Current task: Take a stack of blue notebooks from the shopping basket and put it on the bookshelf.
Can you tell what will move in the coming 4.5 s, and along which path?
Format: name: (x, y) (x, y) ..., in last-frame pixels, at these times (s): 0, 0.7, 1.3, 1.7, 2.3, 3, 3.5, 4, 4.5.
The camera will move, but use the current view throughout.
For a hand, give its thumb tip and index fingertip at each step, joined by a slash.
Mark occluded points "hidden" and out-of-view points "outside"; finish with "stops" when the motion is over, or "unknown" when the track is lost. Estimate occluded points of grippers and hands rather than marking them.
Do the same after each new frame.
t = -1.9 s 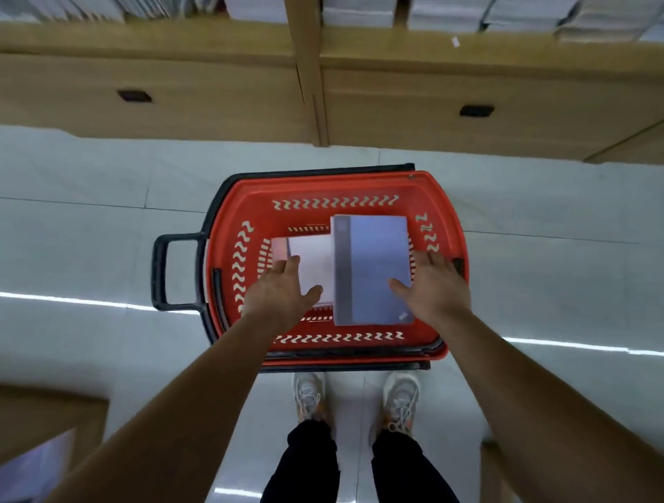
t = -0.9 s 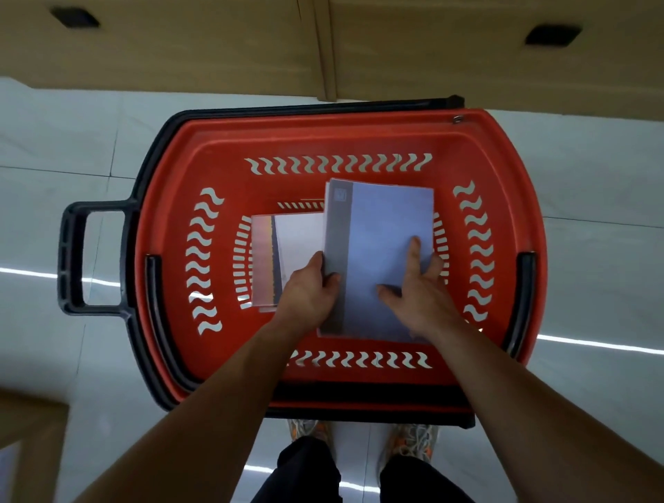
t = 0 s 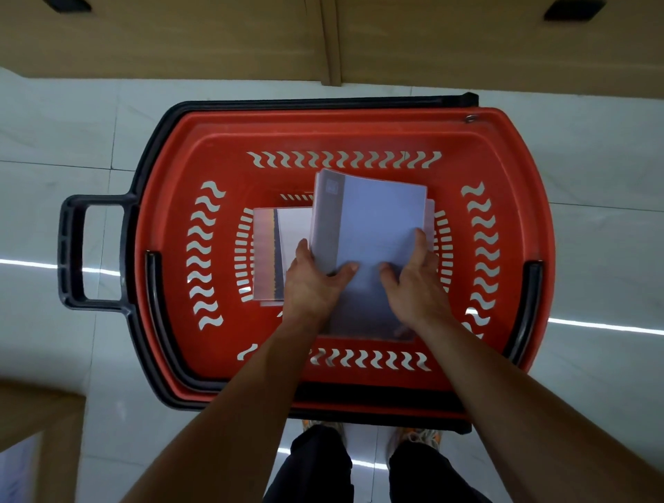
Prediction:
stack of blue notebooks: (368, 255) (338, 261) (357, 307) hidden hidden hidden hidden hidden hidden
left hand: (357, 261)/(317, 241) (337, 274)/(287, 244) (325, 319)/(249, 275) unknown
right hand: (380, 261)/(417, 225) (359, 259)/(378, 253) (393, 292)/(479, 214) unknown

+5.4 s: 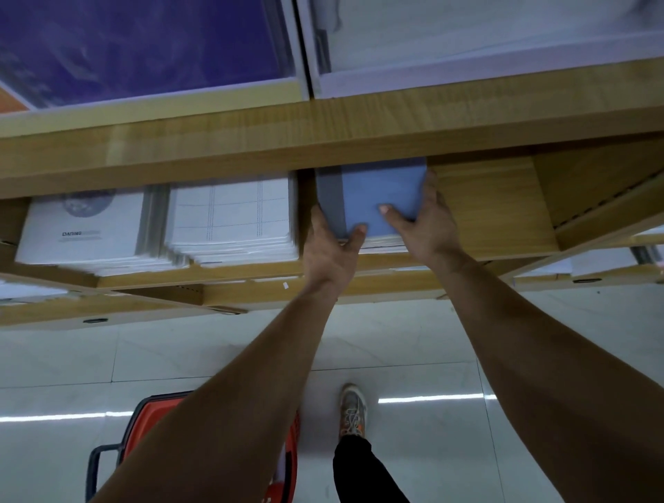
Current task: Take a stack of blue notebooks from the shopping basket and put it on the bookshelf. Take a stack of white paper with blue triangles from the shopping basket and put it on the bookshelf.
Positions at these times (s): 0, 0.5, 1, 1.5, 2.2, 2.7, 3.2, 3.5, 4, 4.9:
white paper stack with blue triangle: (249, 446) (249, 446) (249, 446) (249, 446) (249, 446) (249, 446) (242, 442) (247, 442) (247, 442) (223, 464)
left hand: (365, 222)/(323, 205) (363, 222)/(324, 199) (278, 356)/(251, 309) outside/(81, 456) (196, 472)/(186, 451) (224, 453)/(219, 434) (229, 459)/(217, 435) (235, 466)/(224, 437) (236, 465)/(224, 437) (222, 469)/(202, 452)
right hand: (382, 205)/(425, 168) (385, 208)/(431, 170) (340, 340)/(382, 287) (139, 496)/(185, 435) (237, 464)/(259, 436) (254, 436)/(280, 421) (248, 441)/(277, 419) (251, 439)/(275, 418) (250, 440)/(271, 416) (226, 458)/(253, 428)

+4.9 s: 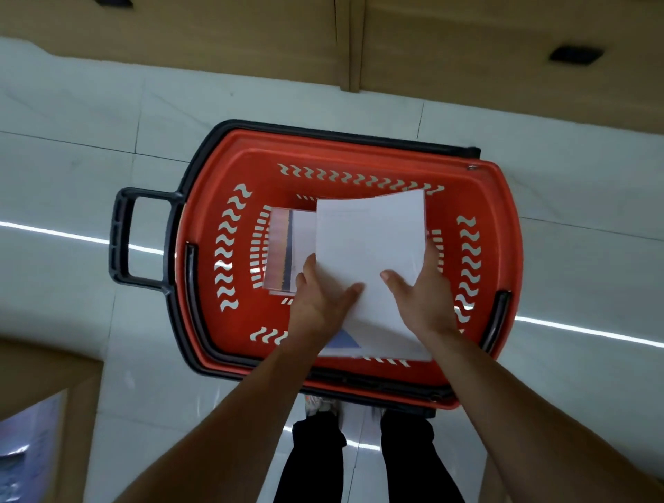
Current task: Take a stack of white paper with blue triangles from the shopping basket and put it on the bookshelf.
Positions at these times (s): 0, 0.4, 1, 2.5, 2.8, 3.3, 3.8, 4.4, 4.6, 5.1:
left hand: (365, 282)/(317, 254) (351, 297)/(270, 236) unknown
right hand: (381, 265)/(431, 230) (390, 281)/(475, 216) unknown

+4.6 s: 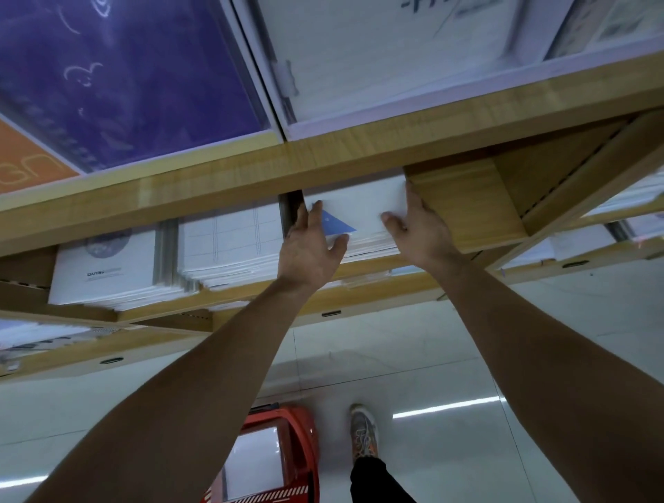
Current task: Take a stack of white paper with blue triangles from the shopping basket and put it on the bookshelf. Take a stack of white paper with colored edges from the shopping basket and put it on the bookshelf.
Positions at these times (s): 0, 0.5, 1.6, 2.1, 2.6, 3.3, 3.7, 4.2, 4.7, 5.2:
left hand: (345, 234)/(316, 200) (345, 241)/(318, 199) (227, 350)/(214, 314) outside/(60, 468) outside outside/(199, 493) (230, 477)/(221, 469) (228, 478)/(219, 474) (233, 476)/(218, 474) (235, 474)/(217, 469)
right hand: (383, 213)/(409, 177) (382, 208)/(405, 172) (322, 319)/(346, 275) outside/(194, 448) outside (245, 475)/(256, 443) (246, 464)/(257, 424) (249, 466)/(263, 428) (251, 475)/(266, 434) (259, 480)/(276, 438)

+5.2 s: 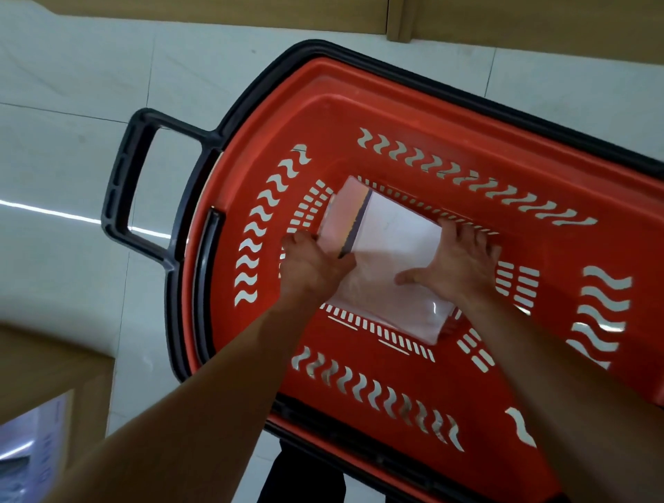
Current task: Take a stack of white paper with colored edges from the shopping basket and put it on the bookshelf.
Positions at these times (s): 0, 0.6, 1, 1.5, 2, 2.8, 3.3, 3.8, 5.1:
white paper stack with pink edge: (384, 259) (388, 267) (391, 271) (400, 287) (475, 338) hidden hidden hidden hidden
left hand: (360, 251)/(315, 231) (366, 265)/(332, 222) (356, 258)/(328, 221) (359, 250)/(329, 209) (380, 219)/(308, 130) unknown
right hand: (393, 281)/(443, 224) (376, 278)/(420, 213) (379, 266)/(417, 208) (393, 262)/(435, 219) (508, 253)/(565, 194) unknown

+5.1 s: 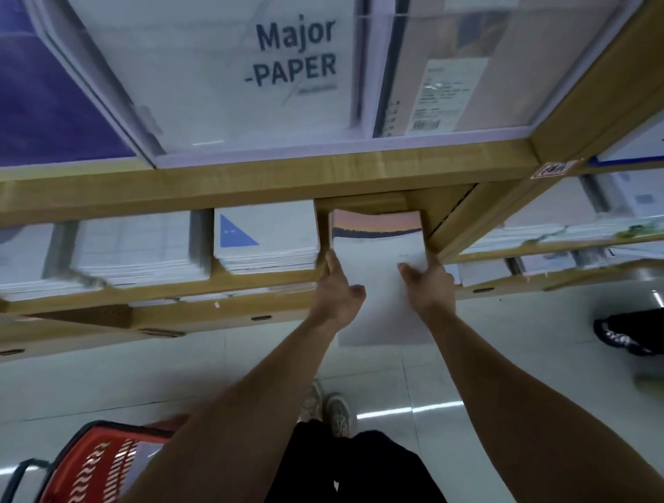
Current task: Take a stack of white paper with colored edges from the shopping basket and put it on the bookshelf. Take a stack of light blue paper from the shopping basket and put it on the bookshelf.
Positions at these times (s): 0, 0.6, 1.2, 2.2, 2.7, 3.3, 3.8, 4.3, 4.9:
white paper stack with pink edge: (380, 276) (369, 250) (368, 250) (373, 212) (373, 211) (372, 212) (372, 212) hidden hidden
left hand: (361, 287)/(327, 250) (369, 253)/(325, 227) (356, 295)/(327, 274) (361, 271)/(352, 239) (348, 268)/(341, 244) (358, 297)/(341, 270) outside outside outside
right hand: (404, 263)/(423, 257) (394, 258)/(414, 225) (382, 306)/(404, 269) (389, 301)/(397, 265) (394, 296)/(404, 262) (381, 311)/(387, 274) (273, 429)/(274, 378) outside outside/(109, 480)

